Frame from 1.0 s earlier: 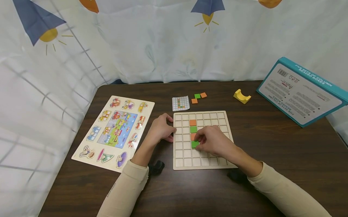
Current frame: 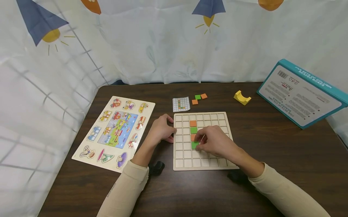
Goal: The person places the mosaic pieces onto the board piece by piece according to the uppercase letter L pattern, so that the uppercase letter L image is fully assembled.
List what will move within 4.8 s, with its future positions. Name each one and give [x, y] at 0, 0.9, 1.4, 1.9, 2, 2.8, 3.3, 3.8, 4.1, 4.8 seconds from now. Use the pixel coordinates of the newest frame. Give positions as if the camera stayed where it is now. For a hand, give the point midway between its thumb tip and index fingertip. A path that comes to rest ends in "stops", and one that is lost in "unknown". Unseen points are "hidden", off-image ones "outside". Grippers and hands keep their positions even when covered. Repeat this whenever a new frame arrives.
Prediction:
right hand: [191, 147] [198, 127] [202, 107] [201, 98] [201, 97] [198, 96] [199, 97] [201, 97] [201, 97] [202, 101]

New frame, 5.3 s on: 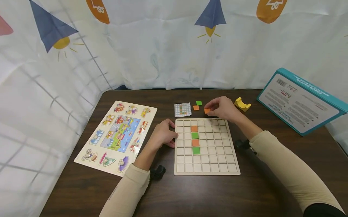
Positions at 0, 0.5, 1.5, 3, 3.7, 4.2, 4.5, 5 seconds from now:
orange square mosaic tile: [208, 111] [207, 118] [203, 137] [197, 155] [197, 158] stops
right hand: [203, 112] [202, 119] [197, 139] [193, 156] [194, 160] stops

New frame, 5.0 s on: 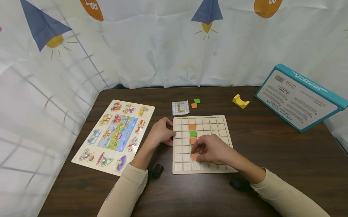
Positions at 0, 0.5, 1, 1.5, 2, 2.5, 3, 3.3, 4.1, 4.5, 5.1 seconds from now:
green square mosaic tile: [197, 101] [197, 101] [197, 101] [197, 101] [197, 101] [197, 101] [197, 101] [198, 102] [200, 103] [202, 104] [201, 114]
right hand: [190, 158] [193, 147] [198, 131] [198, 112] [194, 103] [192, 101] [192, 101] [192, 101] [195, 102] [197, 104] [195, 115]

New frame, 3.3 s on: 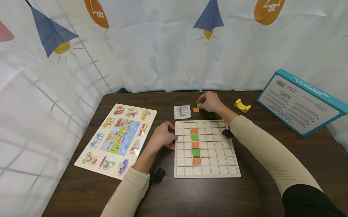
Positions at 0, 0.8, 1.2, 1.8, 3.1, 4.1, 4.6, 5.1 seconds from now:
green square mosaic tile: [200, 105] [202, 106] [204, 108] [202, 118] [204, 142] [205, 156] [206, 160] [206, 160]
right hand: [194, 105] [196, 106] [198, 108] [197, 119] [198, 145] [199, 160] [200, 163] [200, 164]

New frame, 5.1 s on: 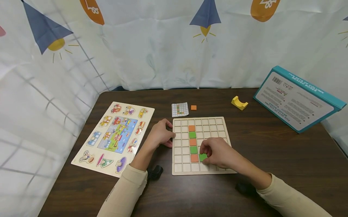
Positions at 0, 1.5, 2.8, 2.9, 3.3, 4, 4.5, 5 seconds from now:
right hand: [197, 161] [198, 159] [197, 134] [197, 132] [198, 121] [193, 110] [190, 104] [188, 103]

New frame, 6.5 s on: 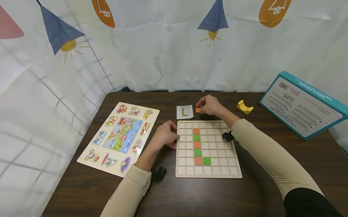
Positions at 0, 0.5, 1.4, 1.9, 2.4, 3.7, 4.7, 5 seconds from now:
orange square mosaic tile: [198, 110] [200, 110] [201, 113] [202, 119] [204, 128] [209, 146] [214, 157] [214, 158]
right hand: [194, 111] [195, 110] [196, 113] [198, 120] [200, 129] [205, 149] [211, 159] [211, 161]

